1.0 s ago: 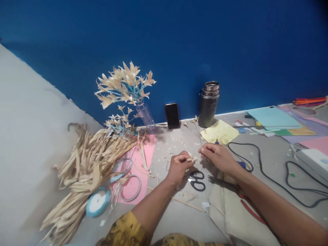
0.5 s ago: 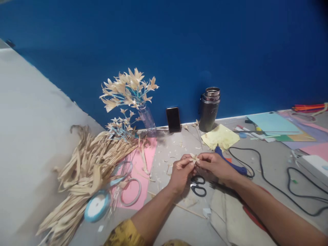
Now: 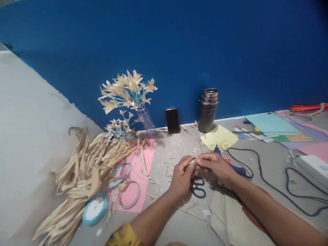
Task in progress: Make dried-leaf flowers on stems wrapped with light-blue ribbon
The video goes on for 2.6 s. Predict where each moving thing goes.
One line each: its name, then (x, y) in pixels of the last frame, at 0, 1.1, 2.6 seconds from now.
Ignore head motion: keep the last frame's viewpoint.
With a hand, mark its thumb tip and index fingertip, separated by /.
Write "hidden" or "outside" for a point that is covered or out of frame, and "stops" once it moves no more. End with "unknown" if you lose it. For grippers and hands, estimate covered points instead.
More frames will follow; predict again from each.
small dried-leaf flower: (194, 160) (168, 146) (170, 156)
large red-handled scissors: (246, 207) (246, 207) (218, 185)
left hand: (196, 163)/(197, 159) (174, 148)/(172, 150) (181, 191)/(177, 191)
right hand: (195, 160)/(199, 169) (216, 145)/(216, 151) (210, 200)/(214, 207)

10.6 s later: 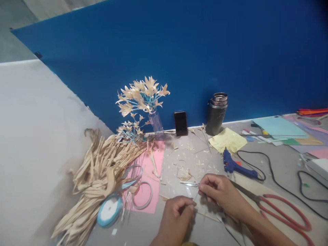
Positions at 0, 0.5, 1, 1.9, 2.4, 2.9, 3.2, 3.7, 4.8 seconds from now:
small dried-leaf flower: (175, 148) (175, 148) (176, 148) (187, 165) (192, 167) (193, 169) (195, 173) stops
thin wire stem: (197, 193) (196, 192) (201, 153) (200, 152) (199, 160) (196, 165) (191, 164) (183, 163) (181, 166)
left hand: (193, 208)/(197, 210) (192, 205)/(199, 212) (172, 151)/(174, 152) (186, 165)/(187, 164) (191, 169)/(192, 168) (193, 171)/(192, 165) (195, 172)/(193, 168) (196, 173)/(192, 171) (194, 176)/(193, 176)
right hand: (199, 186)/(202, 193) (199, 178)/(201, 185) (197, 157)/(200, 165) (203, 156)/(201, 161) (196, 166)/(197, 170) (197, 167)/(198, 172) (197, 168)/(199, 173) (198, 171)/(197, 174) (198, 172)/(199, 175)

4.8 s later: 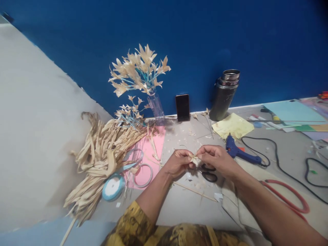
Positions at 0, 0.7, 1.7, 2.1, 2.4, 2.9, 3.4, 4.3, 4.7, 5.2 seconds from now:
small dried-leaf flower: (195, 159) (196, 160) (197, 164) (194, 159) (195, 158) (195, 157) (197, 158) (199, 167) (201, 156) (198, 156)
left hand: (194, 160)/(193, 160) (195, 160)/(193, 160) (196, 163)/(193, 163) (193, 157)/(191, 156) (195, 158)/(192, 156) (197, 156)/(195, 156) (196, 160)/(196, 158) (200, 171)/(198, 169) (195, 157)/(196, 155) (197, 159)/(196, 156)
right hand: (198, 156)/(198, 159) (200, 159)/(200, 162) (197, 161)/(200, 163) (195, 158)/(197, 161) (196, 159)/(199, 161) (197, 159)/(199, 161) (200, 151)/(201, 155) (199, 165)/(201, 167) (202, 151)/(204, 156) (198, 151)/(202, 157)

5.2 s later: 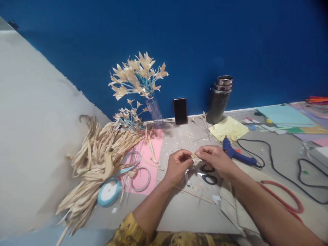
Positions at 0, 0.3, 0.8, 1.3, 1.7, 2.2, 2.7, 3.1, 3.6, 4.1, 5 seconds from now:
small dried-leaf flower: (195, 158) (195, 157) (183, 146) (178, 147) (178, 147) (179, 147) (179, 148) (181, 149) (182, 147) (183, 155) (183, 155)
left hand: (194, 161)/(194, 158) (196, 162)/(196, 161) (185, 150)/(184, 152) (180, 148)/(181, 147) (180, 147)/(181, 148) (183, 150)/(183, 150) (182, 149)/(182, 149) (184, 150)/(185, 151) (185, 150)/(187, 151) (189, 155)/(192, 158) (185, 157)/(186, 157)
right hand: (195, 153)/(199, 159) (195, 152)/(195, 157) (201, 145)/(195, 146) (191, 159)/(187, 167) (191, 159)/(189, 168) (190, 161)/(187, 169) (189, 162)/(184, 166) (190, 162)/(187, 169) (191, 160)/(188, 165) (192, 160)/(188, 164) (195, 161)/(185, 156)

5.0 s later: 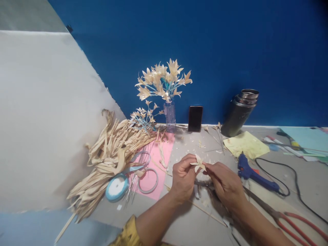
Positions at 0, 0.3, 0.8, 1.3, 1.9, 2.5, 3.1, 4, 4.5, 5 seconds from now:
small dried-leaf flower: (199, 164) (199, 165) (200, 165) (199, 165) (199, 163) (196, 161) (198, 164) (193, 158) stops
left hand: (202, 166)/(204, 167) (201, 167)/(205, 167) (204, 167)/(207, 172) (202, 165)/(207, 169) (203, 165)/(208, 167) (196, 161)/(202, 165) (201, 163)/(206, 169) (199, 158)/(200, 160) (198, 158)/(200, 161) (200, 158)/(202, 163)
right hand: (210, 172)/(200, 165) (211, 171)/(202, 166) (212, 171)/(202, 167) (210, 170)/(202, 166) (209, 171)/(201, 166) (213, 169)/(204, 164) (212, 170)/(202, 165) (210, 172)/(203, 167) (209, 174)/(201, 175) (208, 174)/(199, 172)

